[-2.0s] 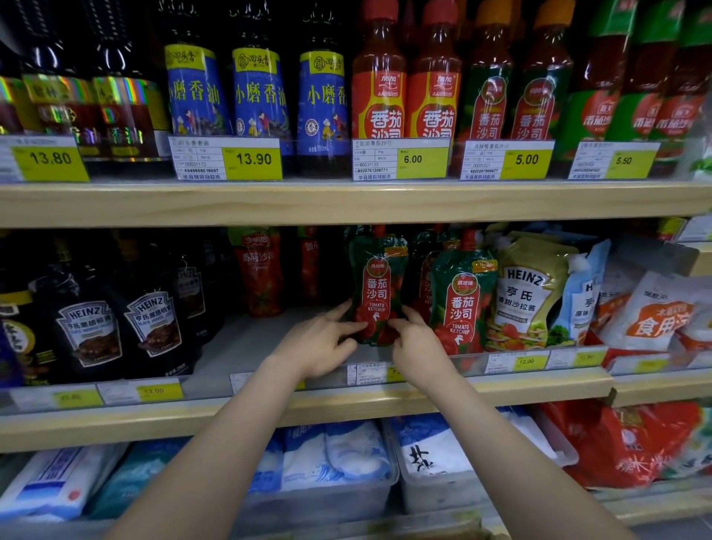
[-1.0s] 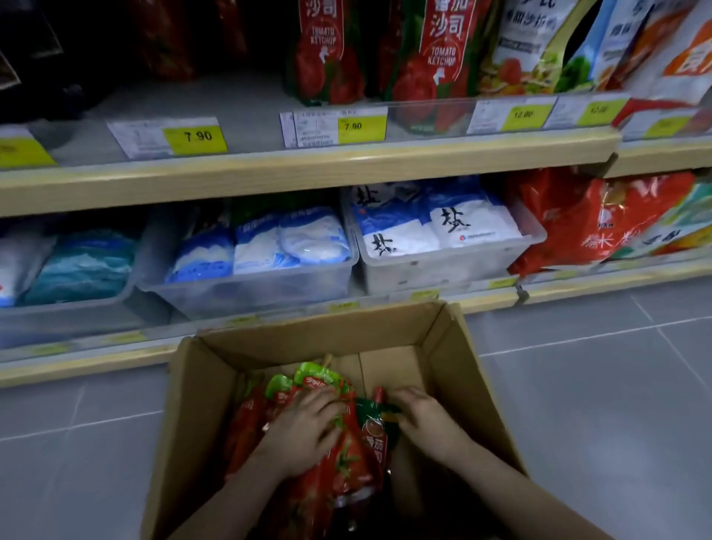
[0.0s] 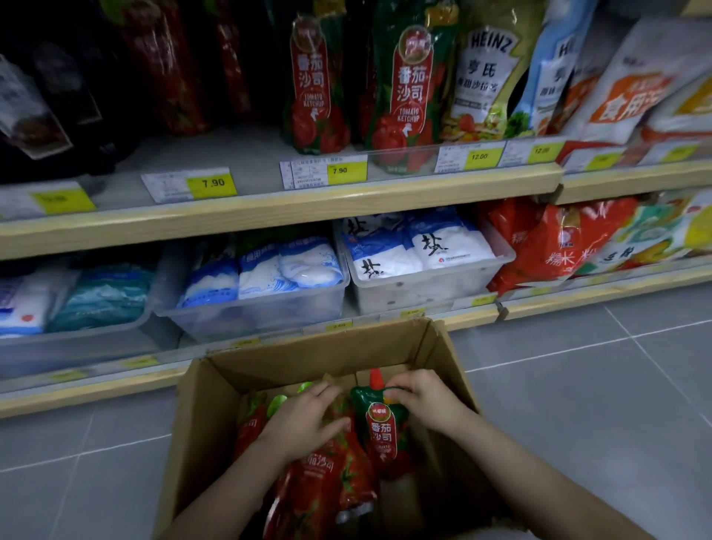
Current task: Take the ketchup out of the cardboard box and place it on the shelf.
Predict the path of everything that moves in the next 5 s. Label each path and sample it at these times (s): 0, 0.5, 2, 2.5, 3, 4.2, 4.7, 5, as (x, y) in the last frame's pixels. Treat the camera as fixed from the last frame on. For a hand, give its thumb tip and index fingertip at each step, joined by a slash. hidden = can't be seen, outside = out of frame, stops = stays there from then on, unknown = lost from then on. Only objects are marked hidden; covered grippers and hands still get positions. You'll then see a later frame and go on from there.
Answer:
dark green ketchup pouch with red cap: (382, 429) (361, 318) (323, 72) (324, 84) stops
red ketchup pouch with light green top: hidden hidden hidden hidden (328, 471) (333, 476) (319, 364) (337, 290)
left hand: (350, 414)/(347, 381) (370, 353)/(360, 315) (333, 126)/(319, 102) (297, 179)/(278, 137) (249, 402)/(251, 383) (257, 422)/(252, 400) (320, 387)/(300, 328) (355, 322)/(342, 289)
right hand: (383, 390)/(380, 399) (369, 264)/(362, 269) (329, 93)/(341, 87) (362, 167)/(365, 142) (340, 389)/(338, 369) (329, 415)/(332, 424) (324, 314)/(323, 322) (339, 220)/(344, 230)

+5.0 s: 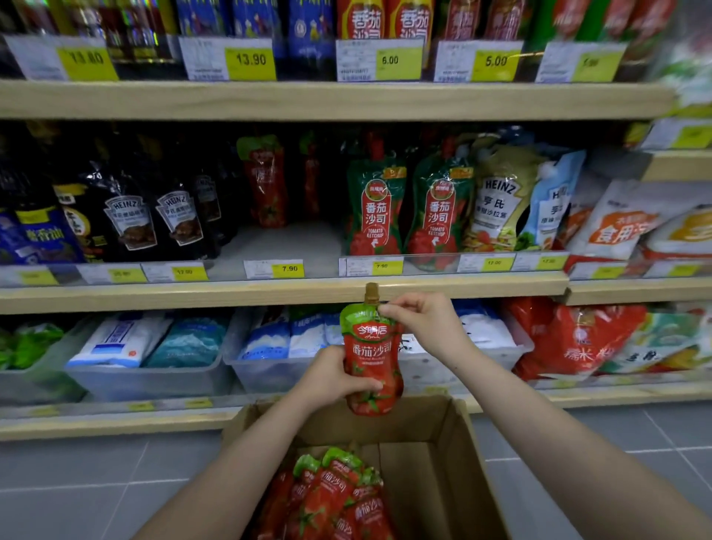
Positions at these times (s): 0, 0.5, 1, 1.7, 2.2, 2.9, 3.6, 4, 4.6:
red ketchup pouch with light green top: (372, 359) (400, 345) (407, 331) (283, 308) (268, 293) (292, 252) (305, 209) (304, 209) (309, 198)
left hand: (383, 388)/(375, 359) (405, 376)/(394, 346) (407, 363)/(395, 333) (294, 341)/(291, 312) (278, 326)/(281, 301) (301, 281)/(297, 261) (315, 239)/(308, 219) (290, 252)/(294, 247) (291, 226)/(296, 226)
right hand: (378, 306)/(380, 314) (406, 287)/(409, 304) (401, 281)/(404, 288) (307, 270)/(311, 282) (292, 325)/(295, 322) (314, 276)/(304, 262) (324, 226)/(325, 216) (326, 248)/(320, 237) (323, 232)/(318, 218)

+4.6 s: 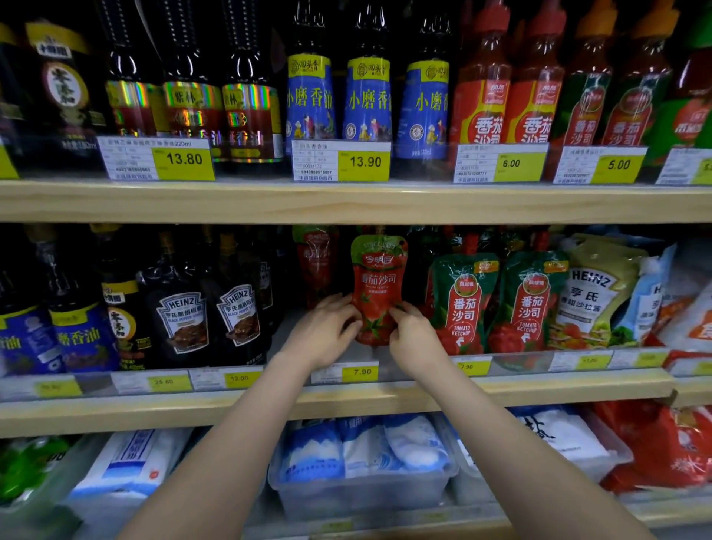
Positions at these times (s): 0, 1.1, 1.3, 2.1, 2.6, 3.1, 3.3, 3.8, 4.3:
red ketchup pouch with light green top: hidden outside outside outside (434, 473) (416, 419) (418, 414) (405, 412) (409, 366)
left hand: (359, 320)/(360, 317) outside/(403, 534) outside/(404, 532) outside/(415, 528) (471, 534)/(454, 490) (454, 471)/(435, 438) (456, 471)/(434, 432) (432, 471)/(424, 432) (415, 419)/(412, 381)
right hand: (396, 327)/(385, 309) outside outside outside (472, 494)/(480, 455) (465, 518)/(470, 531) (457, 512)/(470, 534) (454, 419)/(452, 395) (418, 377)/(418, 349)

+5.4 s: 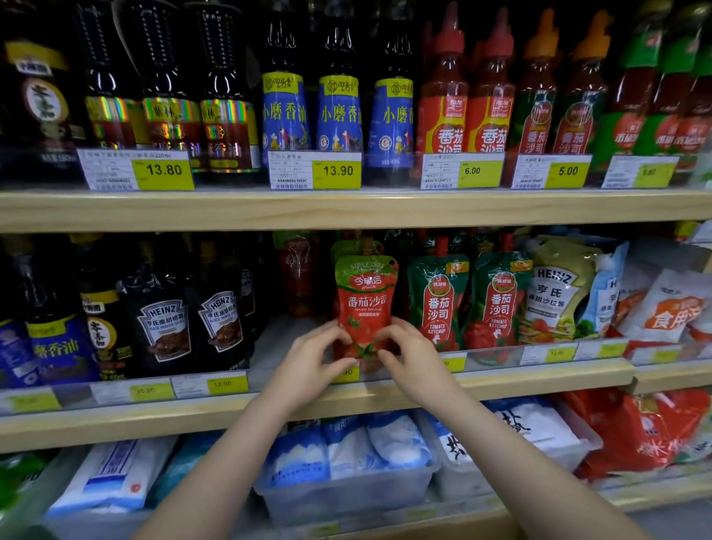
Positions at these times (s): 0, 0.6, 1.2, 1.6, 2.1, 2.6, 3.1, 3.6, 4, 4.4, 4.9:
red ketchup pouch with light green top: (365, 308) (363, 297) (355, 290) stops
red ketchup pouch with light green top: outside outside outside outside outside outside outside (436, 522) (427, 512) (411, 468) (420, 420)
left hand: (356, 359)/(348, 347) (344, 335)/(349, 325) (355, 384)/(349, 358) outside/(376, 503) outside/(384, 529) outside/(384, 525) outside/(386, 527) outside/(424, 494) (434, 522)/(424, 479) (423, 482)/(416, 458) (423, 486)/(410, 437)
right hand: (381, 348)/(374, 336) (379, 333)/(367, 327) (401, 368)/(376, 355) outside/(447, 537) outside outside outside (456, 471)/(467, 461) (440, 426)/(453, 441) (420, 474)/(415, 447) (423, 408)/(426, 388)

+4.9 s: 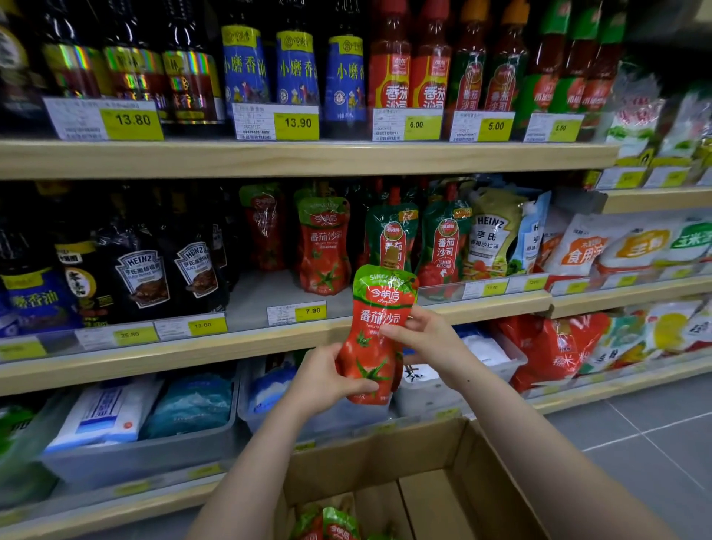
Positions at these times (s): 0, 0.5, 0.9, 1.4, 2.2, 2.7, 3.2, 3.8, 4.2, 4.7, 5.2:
red ketchup pouch with light green top: (376, 334) (348, 250) (332, 255) stops
red ketchup pouch with light green top: outside outside outside outside outside outside outside outside (346, 483) (333, 437) (303, 381)
left hand: (380, 387)/(369, 353) (342, 291)/(328, 255) (328, 288)/(319, 269) (333, 281)/(322, 263) (311, 349)/(304, 324) (291, 511)/(285, 470) (279, 509)/(282, 464) (279, 512)/(281, 466) (314, 499)/(302, 445) (342, 469)/(335, 440) (323, 413)/(309, 388)
right hand: (378, 325)/(380, 311) (350, 248)/(349, 230) (331, 251)/(332, 240) (335, 243)/(340, 249) (354, 327)/(354, 313) (338, 509)/(339, 505) (316, 517)/(319, 522) (341, 513)/(342, 502) (358, 456)/(360, 446) (345, 384)/(342, 396) (319, 349)/(314, 359)

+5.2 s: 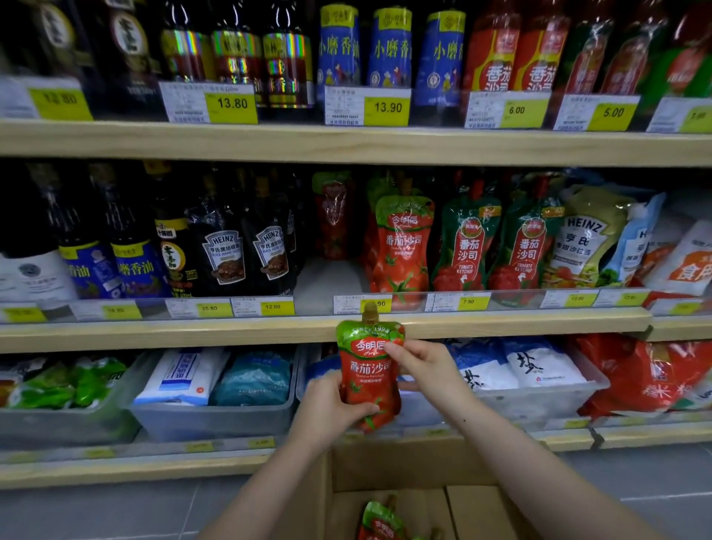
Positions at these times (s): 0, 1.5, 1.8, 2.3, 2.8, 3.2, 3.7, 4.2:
red ketchup pouch with light green top: (369, 374) (335, 246) (335, 246) (334, 247) (332, 238) (334, 236) (328, 236) (328, 236)
left hand: (382, 408)/(369, 381) (340, 269)/(332, 265) (341, 271)/(330, 265) (294, 315)/(295, 282) (279, 317)/(284, 289) (282, 319)/(284, 289) (365, 437)/(368, 408) (374, 477)/(371, 439)
right hand: (385, 343)/(378, 353) (338, 200)/(344, 222) (336, 197)/(349, 228) (343, 288)/(328, 267) (326, 282)/(321, 267) (329, 277)/(327, 260) (401, 433)/(396, 405) outside/(435, 532)

